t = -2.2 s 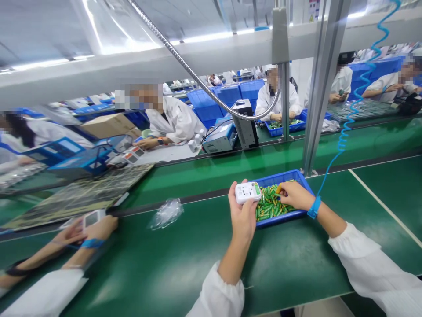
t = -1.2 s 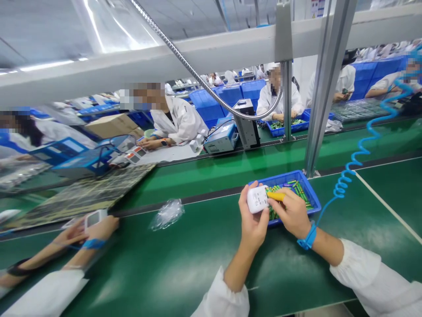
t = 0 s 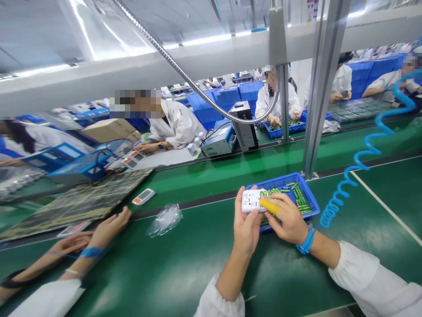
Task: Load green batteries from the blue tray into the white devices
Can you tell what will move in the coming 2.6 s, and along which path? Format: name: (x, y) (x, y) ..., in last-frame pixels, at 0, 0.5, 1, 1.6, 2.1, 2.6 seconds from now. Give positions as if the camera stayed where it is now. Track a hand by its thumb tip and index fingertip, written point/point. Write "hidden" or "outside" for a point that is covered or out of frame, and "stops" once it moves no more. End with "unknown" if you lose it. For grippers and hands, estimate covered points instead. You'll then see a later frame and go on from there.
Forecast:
white device: (255, 201) (260, 204) (276, 197) (380, 196) (388, 198) (388, 198)
green battery: (262, 201) (267, 204) (286, 201) hidden hidden hidden
left hand: (256, 207)/(243, 188) (260, 212)/(248, 190) (275, 231)/(256, 202) (300, 243)/(311, 229) (306, 241)/(316, 235) (310, 250)/(312, 247)
right hand: (268, 213)/(258, 200) (264, 217)/(266, 191) (272, 215)/(279, 185) (379, 200)/(391, 194) (354, 195)/(356, 183) (306, 178)/(302, 183)

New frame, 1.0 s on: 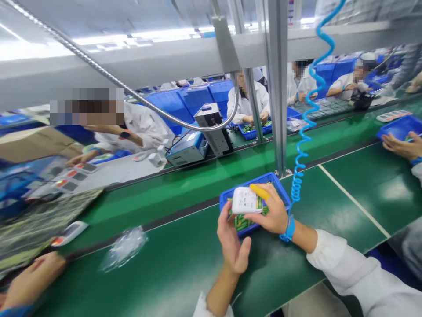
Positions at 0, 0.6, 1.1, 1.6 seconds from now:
white device: (247, 201) (343, 183) (348, 185) (348, 185)
left hand: (248, 234)/(227, 209) (277, 239)/(285, 224) (282, 236)/(290, 229) (287, 243)/(288, 241)
right hand: (246, 219)/(250, 188) (343, 187)/(351, 181) (322, 186)/(324, 175) (280, 176)/(278, 181)

